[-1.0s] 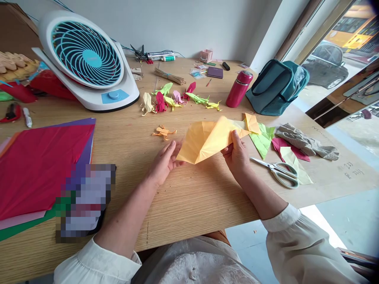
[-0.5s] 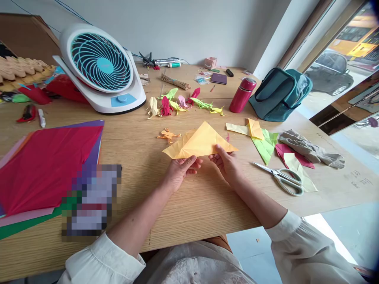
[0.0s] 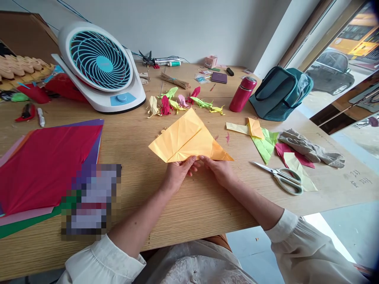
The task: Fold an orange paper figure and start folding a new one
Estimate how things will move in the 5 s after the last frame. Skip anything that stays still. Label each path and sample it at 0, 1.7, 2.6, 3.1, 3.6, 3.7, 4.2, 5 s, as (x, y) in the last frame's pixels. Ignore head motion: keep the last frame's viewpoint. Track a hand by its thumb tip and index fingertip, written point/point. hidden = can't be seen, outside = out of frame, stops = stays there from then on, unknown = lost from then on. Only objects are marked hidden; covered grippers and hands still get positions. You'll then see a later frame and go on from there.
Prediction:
orange paper sheet: (189, 140) (175, 134) (193, 140) (196, 138) (197, 138) (195, 140) (186, 139) (205, 166)
left hand: (199, 155)/(197, 160) (184, 146)/(186, 152) (190, 153)/(182, 166) (180, 145)/(173, 161) (183, 147)/(179, 156) (189, 151)/(186, 153) (183, 146)/(178, 143) (198, 162)/(194, 164)
right hand: (199, 156)/(205, 157) (231, 138)/(213, 147) (206, 153)/(212, 165) (208, 150)/(214, 162) (208, 151)/(210, 162) (205, 152)/(211, 165) (204, 153)/(207, 168) (208, 160)/(204, 161)

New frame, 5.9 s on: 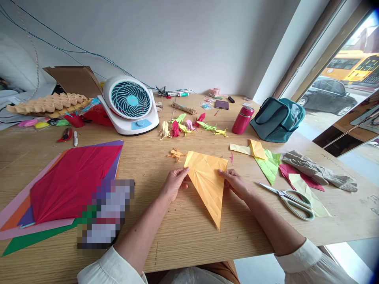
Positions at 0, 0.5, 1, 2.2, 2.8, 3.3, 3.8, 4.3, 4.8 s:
orange paper sheet: (207, 179) (206, 178) (206, 169) (206, 170) (208, 174) (209, 171) (209, 169) stops
left hand: (194, 168)/(193, 175) (191, 166)/(192, 172) (186, 162)/(187, 166) (190, 164)/(187, 170) (195, 170)/(190, 172) (191, 166)/(187, 170) (189, 164)/(184, 167) (187, 165)/(181, 168) (186, 165)/(183, 164)
right hand: (217, 170)/(226, 183) (217, 172)/(218, 183) (206, 194)/(206, 191) (212, 183)/(209, 184) (216, 171)/(215, 175) (218, 169)/(220, 175) (220, 167)/(222, 174) (221, 166)/(222, 171) (223, 165)/(231, 166)

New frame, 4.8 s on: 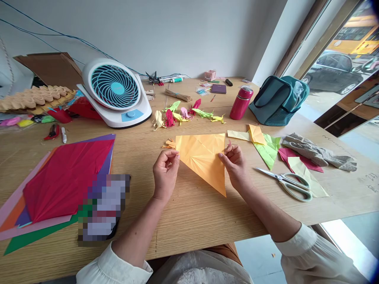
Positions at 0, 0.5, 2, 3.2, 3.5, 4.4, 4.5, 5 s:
right hand: (219, 153)/(228, 154) (218, 153)/(222, 153) (217, 156)/(218, 155) (216, 156)/(220, 156) stops

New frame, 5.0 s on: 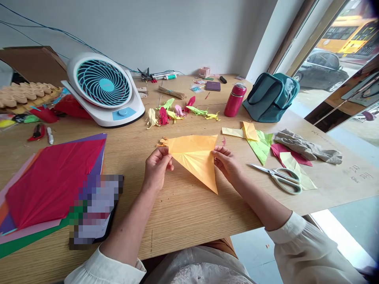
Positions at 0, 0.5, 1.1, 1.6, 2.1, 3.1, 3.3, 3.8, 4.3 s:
orange paper sheet: (197, 156) (197, 158) (200, 166) (201, 166) (200, 166) (196, 169) (195, 171) (194, 180) (188, 183)
left hand: (174, 155)/(171, 152) (175, 156)/(171, 153) (173, 156)/(171, 155) (169, 155)/(171, 156) (176, 156)/(173, 149) (172, 156)/(173, 155) (171, 156)/(173, 154) (173, 160)/(173, 159) (170, 161)/(172, 159)
right hand: (211, 152)/(215, 150) (212, 152)/(216, 151) (212, 153)/(216, 152) (214, 151)/(216, 152) (215, 151)/(216, 153) (212, 155)/(212, 150) (211, 156)/(211, 152) (207, 163)/(205, 161) (207, 187)/(195, 165)

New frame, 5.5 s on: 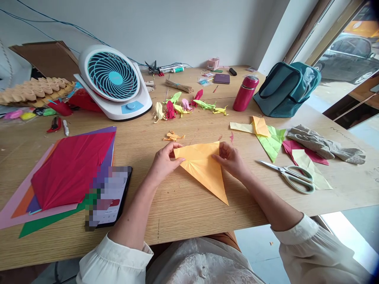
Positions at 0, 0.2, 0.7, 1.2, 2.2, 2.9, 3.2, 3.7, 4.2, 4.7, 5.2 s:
orange paper sheet: (205, 165) (207, 170) (208, 175) (210, 183) (210, 186) (210, 185) (210, 186) (211, 187) (211, 187) (210, 186) (207, 176)
left hand: (187, 159)/(183, 149) (185, 165)/(186, 154) (191, 168)/(201, 149) (189, 170)/(193, 167) (189, 169)/(195, 170) (190, 169)/(196, 170) (190, 169)/(196, 170) (191, 171)/(195, 172) (193, 173)/(193, 176) (186, 182)/(196, 176) (188, 182)/(195, 175)
right hand: (210, 155)/(217, 155) (212, 162)/(213, 154) (211, 166)/(203, 153) (214, 166)/(209, 167) (218, 170)/(211, 172) (220, 171)/(212, 172) (220, 171)/(212, 172) (222, 172)/(211, 172) (223, 175)/(210, 173) (225, 175)/(212, 173) (203, 185)/(194, 172)

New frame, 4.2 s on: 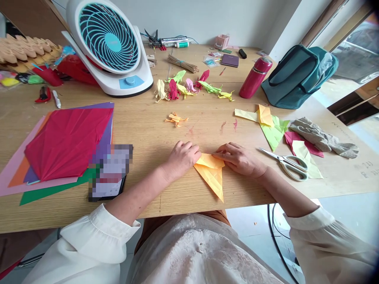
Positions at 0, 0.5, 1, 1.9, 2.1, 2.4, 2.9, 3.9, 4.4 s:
orange paper sheet: (211, 170) (211, 169) (208, 160) (206, 168) (209, 168) (200, 164) (205, 158) (201, 165) (200, 164)
left hand: (194, 156)/(194, 159) (187, 164)/(197, 159) (189, 164)/(196, 158) (185, 164)/(197, 156) (184, 163)/(197, 156) (188, 164)/(197, 155) (207, 172)/(205, 155) (200, 173)/(197, 155) (193, 171)/(188, 150)
right hand: (224, 159)/(211, 157) (226, 159)/(213, 157) (203, 168)/(195, 155) (222, 174)/(214, 157) (232, 171)/(227, 159) (206, 165)/(204, 154) (204, 172)/(198, 157) stops

